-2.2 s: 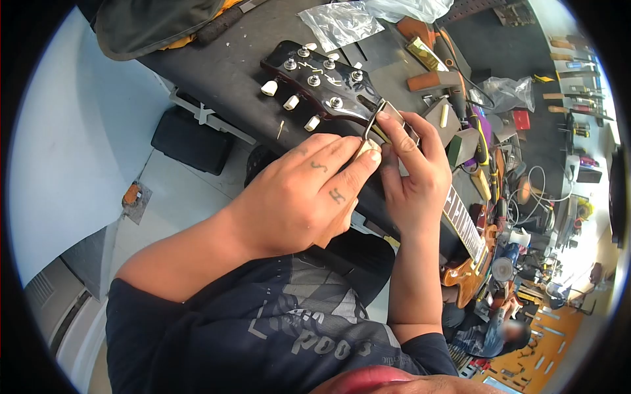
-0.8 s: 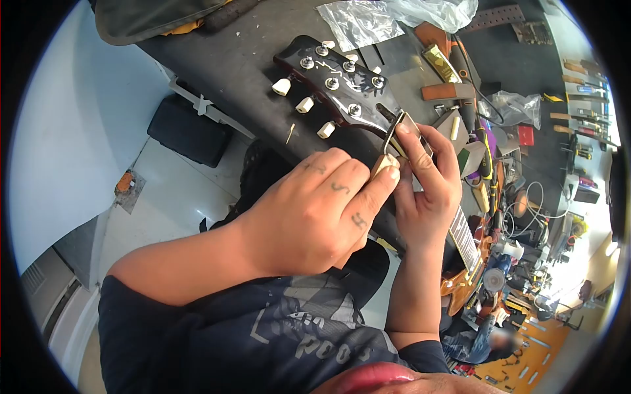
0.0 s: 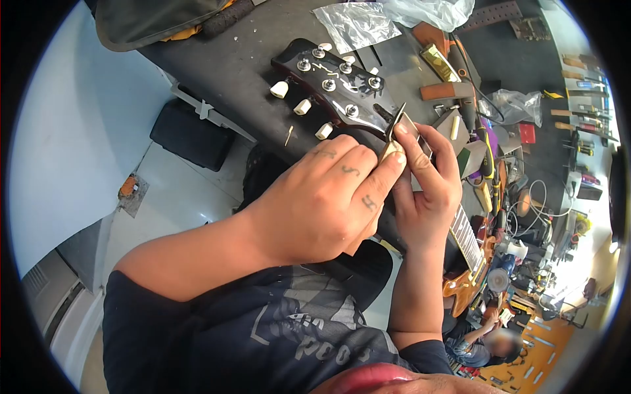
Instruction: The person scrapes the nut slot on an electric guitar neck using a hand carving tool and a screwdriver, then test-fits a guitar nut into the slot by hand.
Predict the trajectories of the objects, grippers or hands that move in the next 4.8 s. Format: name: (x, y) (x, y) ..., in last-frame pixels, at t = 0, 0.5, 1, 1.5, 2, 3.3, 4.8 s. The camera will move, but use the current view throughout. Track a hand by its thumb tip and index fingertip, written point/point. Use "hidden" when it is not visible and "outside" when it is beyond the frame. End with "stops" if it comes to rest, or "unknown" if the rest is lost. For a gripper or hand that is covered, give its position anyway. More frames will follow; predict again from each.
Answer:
wooden-handled carving tool with bent metal blade: (391, 150) (383, 162) (390, 151) (390, 149) (382, 163) (374, 175) (376, 171)
left hand: (363, 195)/(397, 150) (359, 203)/(394, 158) (360, 200)/(395, 153) (365, 203)/(393, 149) (357, 204)/(391, 157) (350, 218)/(380, 172) (354, 215)/(384, 168)

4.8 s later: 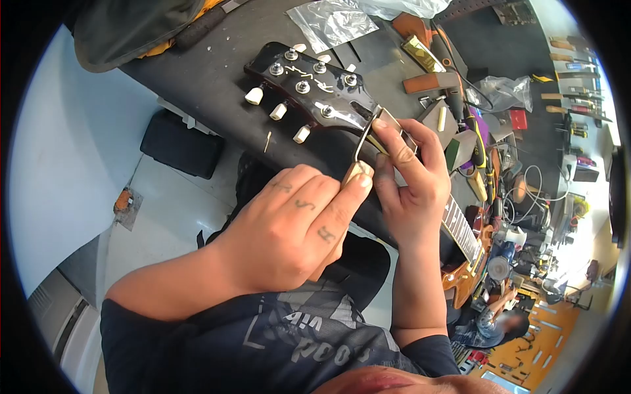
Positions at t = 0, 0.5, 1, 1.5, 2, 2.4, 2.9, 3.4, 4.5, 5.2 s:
wooden-handled carving tool with bent metal blade: (357, 171) (371, 148) (365, 159) (368, 154) (372, 147) (360, 167) (361, 167) (364, 160) stops
left hand: (338, 217)/(364, 168) (343, 205)/(368, 155) (346, 210)/(370, 161) (350, 203)/(374, 152) (349, 201)/(375, 149) (337, 218)/(365, 169) (328, 213)/(369, 169) (339, 210)/(369, 165) (337, 205)/(382, 160) (346, 210)/(373, 160)

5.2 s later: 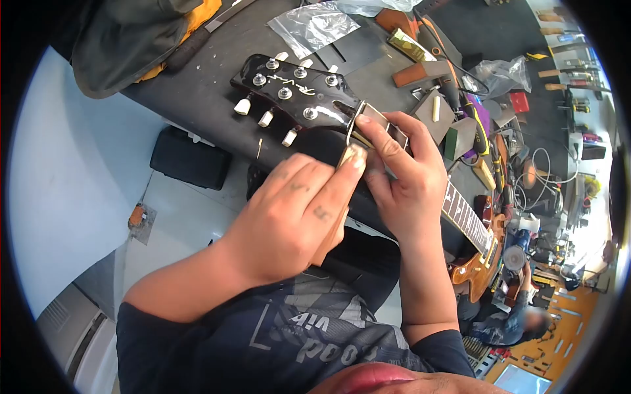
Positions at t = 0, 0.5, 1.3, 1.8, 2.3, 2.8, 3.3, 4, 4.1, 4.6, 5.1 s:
wooden-handled carving tool with bent metal blade: (352, 155) (353, 152) (350, 155) (256, 112) (235, 62) (247, 83) (354, 187) (359, 154) (361, 149) (352, 161) (356, 152)
left hand: (337, 207)/(357, 155) (337, 202)/(358, 151) (329, 210)/(353, 162) (259, 143)/(266, 66) (244, 78)/(239, 24) (271, 109)/(253, 37) (347, 228)/(365, 169) (348, 207)/(369, 148) (347, 208)/(367, 149) (337, 220)/(361, 161) (343, 211)/(363, 153)
right hand: (368, 157)/(358, 120) (369, 156)/(360, 121) (367, 154)/(357, 121) (371, 155)/(373, 111) (371, 151)/(385, 110) (374, 151)/(388, 112) (372, 150)/(388, 112) (370, 149)/(387, 110) (369, 151)/(386, 111) (370, 152)/(375, 108) (368, 155)/(365, 109)

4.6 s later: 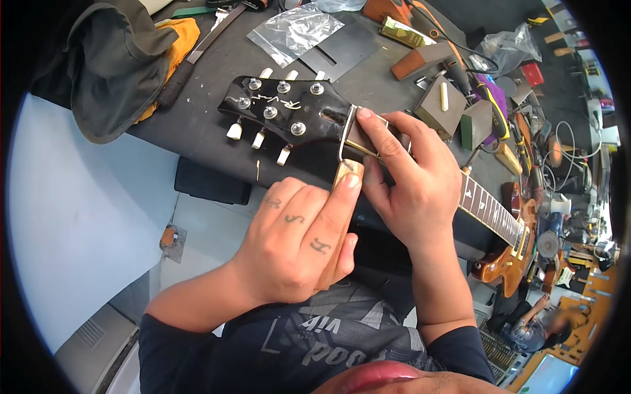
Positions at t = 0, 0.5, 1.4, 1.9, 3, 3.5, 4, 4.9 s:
wooden-handled carving tool with bent metal blade: (347, 173) (349, 164) (337, 167) (334, 157) (293, 156) (320, 209) (216, 79) (217, 85)
left hand: (341, 235)/(354, 173) (346, 226)/(355, 164) (347, 229)/(349, 167) (348, 227)/(346, 159) (315, 216)/(310, 149) (320, 277)/(331, 224) (229, 103)/(203, 55) (240, 106)/(213, 56)
right hand: (372, 157)/(366, 110) (370, 161)/(354, 114) (376, 161)/(356, 116) (374, 160)/(354, 115) (376, 161)/(356, 115) (372, 160)/(366, 109) (373, 164)/(368, 107) (361, 166)/(333, 105)

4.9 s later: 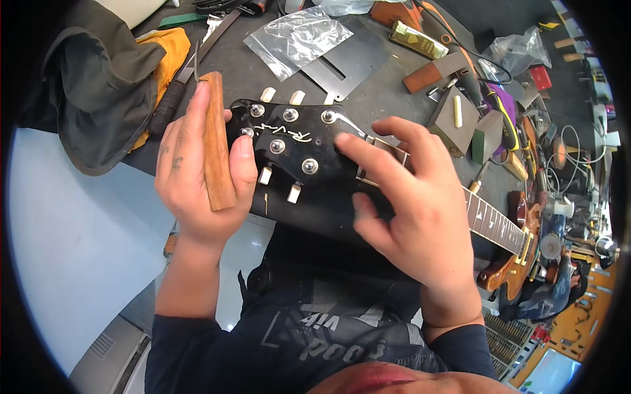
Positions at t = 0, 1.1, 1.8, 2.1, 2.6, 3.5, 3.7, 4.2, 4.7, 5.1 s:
wooden-handled carving tool with bent metal blade: (215, 126) (215, 129) (204, 86) (214, 101) (213, 98) (212, 92) stops
small white guitar nut: (457, 111) (457, 111) (457, 111) (457, 111) (457, 111) (371, 159) (368, 158) (372, 162) (365, 156) (366, 156)
left hand: (242, 137)/(206, 81) (241, 139)/(203, 82) (202, 108)/(221, 71) (187, 125)/(216, 94) (417, 95)/(419, 88) (344, 168)/(362, 135) (341, 167)/(367, 134) (343, 176)/(375, 152) (336, 180)/(367, 158) (339, 180)/(366, 156)
right hand: (376, 198)/(348, 138) (378, 188)/(373, 134) (378, 191)/(380, 158) (417, 253)/(423, 250) (379, 251)/(386, 252) (380, 245)/(389, 245) (380, 243)/(388, 245) (382, 242)/(389, 241) (379, 242)/(387, 241) (378, 241)/(382, 239)

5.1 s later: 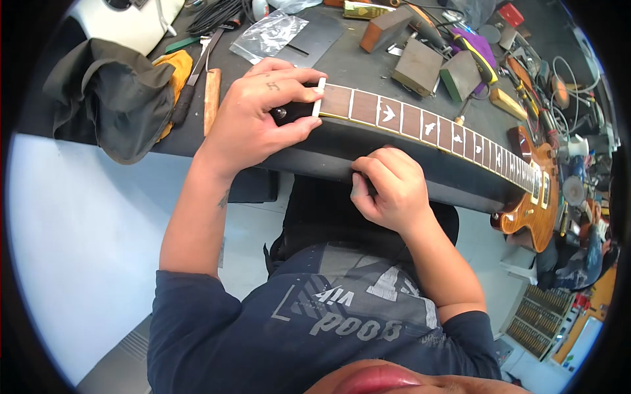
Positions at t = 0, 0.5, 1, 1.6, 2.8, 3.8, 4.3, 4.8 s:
left hand: (306, 122)/(317, 97) (306, 121)/(306, 73) (307, 117)/(309, 72) (301, 113)/(308, 75) (303, 122)/(319, 92) (298, 131)/(311, 102) (297, 132)/(312, 103) (299, 126)/(315, 101)
right hand: (360, 176)/(359, 169) (355, 173)/(349, 164) (351, 173)/(349, 164) (352, 174)/(348, 164) (337, 114)/(331, 84) (309, 100)/(321, 87) (313, 107)/(324, 89) (315, 104)/(322, 86)

